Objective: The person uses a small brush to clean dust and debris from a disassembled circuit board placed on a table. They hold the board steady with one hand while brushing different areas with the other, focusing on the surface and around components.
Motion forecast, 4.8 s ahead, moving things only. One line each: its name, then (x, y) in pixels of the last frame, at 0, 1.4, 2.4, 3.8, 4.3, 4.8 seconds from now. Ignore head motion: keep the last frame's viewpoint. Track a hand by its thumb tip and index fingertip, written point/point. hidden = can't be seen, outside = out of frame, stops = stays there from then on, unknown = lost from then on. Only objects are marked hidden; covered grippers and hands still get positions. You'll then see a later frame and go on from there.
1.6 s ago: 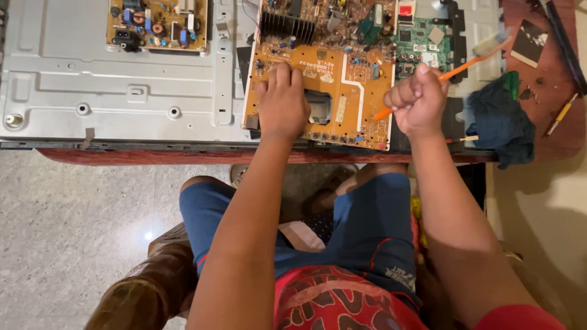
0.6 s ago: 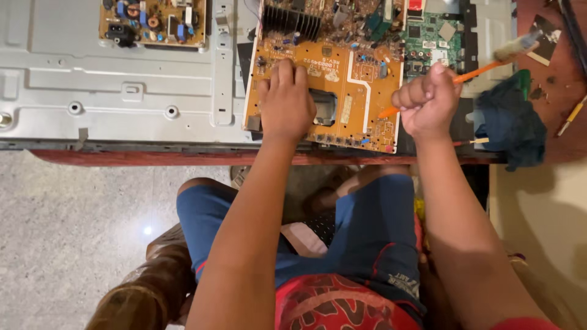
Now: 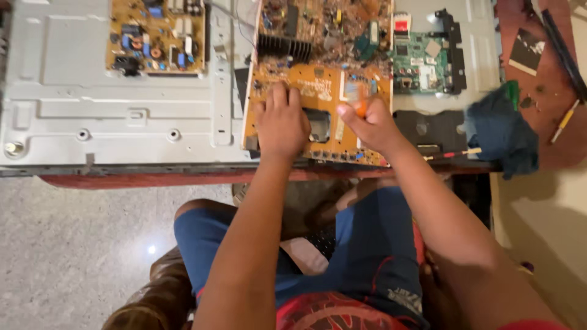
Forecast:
orange toothbrush: (360, 106) (394, 128) (372, 118) (391, 125) (385, 143) (393, 140)
large orange circuit board: (323, 66) (323, 76) (319, 82) (310, 73) stops
left hand: (299, 108)/(293, 94) (296, 114)/(289, 97) (293, 141)/(285, 112) (266, 186)/(269, 152) stops
right hand: (344, 109)/(363, 124) (396, 144)/(395, 128) (370, 130)/(373, 130) (378, 133)/(383, 130) (381, 145)/(380, 136) (377, 151)/(384, 146)

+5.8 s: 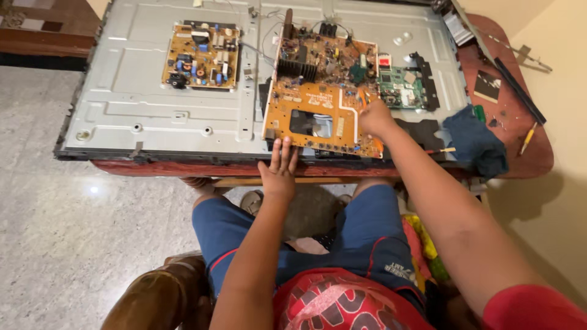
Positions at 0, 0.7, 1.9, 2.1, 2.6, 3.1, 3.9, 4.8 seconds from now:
orange toothbrush: (371, 119) (373, 118) (397, 60) (381, 69) (390, 70) (376, 72) (377, 68) (381, 56)
left hand: (287, 172)/(294, 147) (287, 175)/(295, 147) (292, 179)/(295, 155) (296, 179)/(296, 160) stops
right hand: (363, 113)/(363, 121) (369, 124)/(372, 118) (392, 41)/(389, 64) (375, 51)/(375, 75) (382, 54)/(380, 80) (371, 57)/(371, 78) (370, 53)/(372, 74) (373, 42)/(373, 65)

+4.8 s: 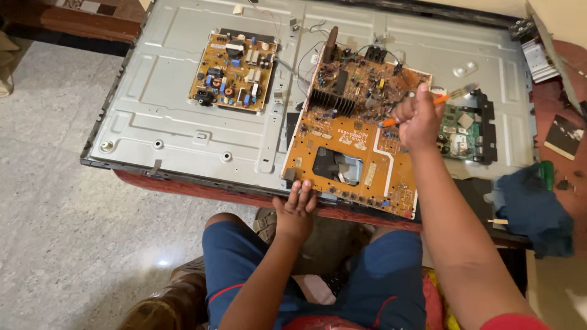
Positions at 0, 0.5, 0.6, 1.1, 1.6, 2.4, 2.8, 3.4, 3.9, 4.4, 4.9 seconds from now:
orange toothbrush: (430, 104) (392, 136) (377, 151) (436, 103) (425, 94) (418, 98) (414, 96) (410, 100) (385, 94) (469, 229) (437, 221)
large orange circuit board: (362, 126) (364, 123) (364, 123) (361, 126) (363, 124) (361, 124) (362, 122) (363, 122) (347, 121) (373, 129) (366, 127)
left hand: (308, 212)/(314, 192) (311, 211)/(315, 193) (310, 211)/(314, 193) (306, 212)/(313, 192) (307, 210)/(314, 191) (309, 207)/(316, 190) (309, 209)/(317, 191) (309, 208)/(317, 190) (308, 211)/(311, 188) (335, 210)/(327, 193) (387, 188)/(386, 163)
right hand: (423, 87)/(419, 111) (373, 122)/(386, 139) (364, 151)/(376, 153) (430, 86)/(428, 113) (406, 88)/(409, 111) (404, 89)/(406, 111) (397, 89)/(402, 107) (393, 94)/(401, 112) (376, 80)/(382, 97) (458, 233)/(467, 221) (438, 233)/(439, 206)

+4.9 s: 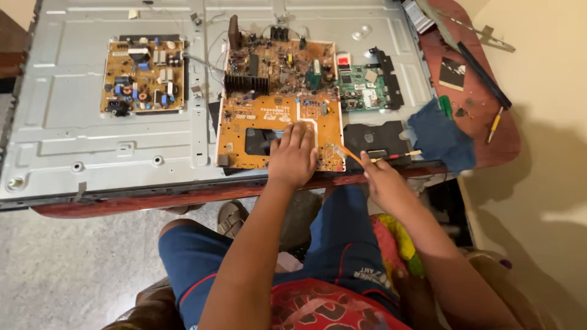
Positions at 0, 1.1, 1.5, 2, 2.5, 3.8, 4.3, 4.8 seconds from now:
orange toothbrush: (365, 166) (344, 177) (341, 176) (338, 177) (337, 173) (337, 176) (344, 196) (339, 178)
right hand: (369, 176)/(363, 152) (339, 184)/(345, 161) (338, 185)/(338, 166) (335, 185)/(336, 167) (335, 184)/(335, 163) (336, 186)/(334, 165) (344, 204)/(341, 183) (339, 187)/(337, 171)

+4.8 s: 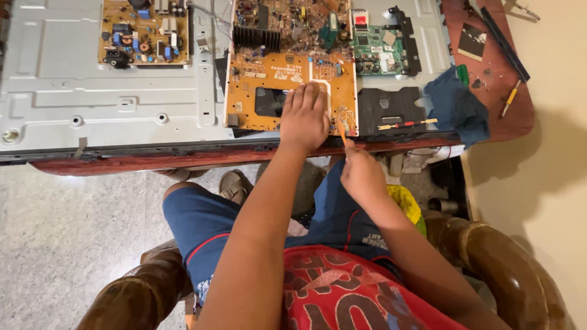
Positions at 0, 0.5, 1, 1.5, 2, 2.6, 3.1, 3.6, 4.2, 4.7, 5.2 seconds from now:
orange toothbrush: (349, 151) (344, 143) (346, 160) (344, 153) (345, 146) (344, 144) (344, 140) (344, 139) (353, 162) (351, 151) (343, 139)
left hand: (325, 115)/(321, 89) (325, 113)/(321, 89) (324, 114)/(321, 90) (324, 117)/(322, 95) (324, 117)/(320, 93) (322, 121)/(318, 97) (326, 117)/(316, 106) (323, 119)/(314, 106) (323, 119)/(315, 103) (323, 118)/(314, 105) (321, 109)/(310, 92)
right hand: (349, 160)/(348, 143) (344, 146)/(344, 132) (345, 171)/(345, 153) (346, 161)/(347, 142) (345, 157)/(345, 143) (345, 158)/(350, 134) (341, 155)/(347, 128) (343, 154)/(346, 127) (350, 170)/(353, 155) (347, 159)/(349, 151) (343, 152)/(349, 141)

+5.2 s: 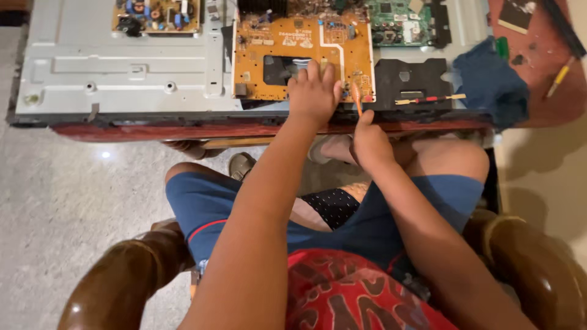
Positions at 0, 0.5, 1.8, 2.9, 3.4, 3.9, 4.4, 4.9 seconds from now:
orange toothbrush: (361, 118) (368, 115) (411, 42) (412, 52) (410, 45) (405, 57) (391, 68) (384, 88)
large orange circuit board: (302, 23) (314, 32) (297, 19) (304, 24) (300, 33) (302, 40) (303, 47) (305, 47)
left hand: (339, 83)/(328, 64) (346, 90)/(336, 73) (309, 104)/(297, 79) (304, 104)/(307, 87) (306, 110)/(309, 102) (309, 119)/(310, 112) (317, 121)/(314, 102) (316, 125)/(314, 108)
right hand: (360, 132)/(368, 122) (358, 128)/(368, 123) (401, 45)/(392, 36) (400, 47)/(402, 31) (397, 41)/(400, 24) (390, 55)/(395, 46) (380, 68)/(385, 62) (372, 75)/(375, 78)

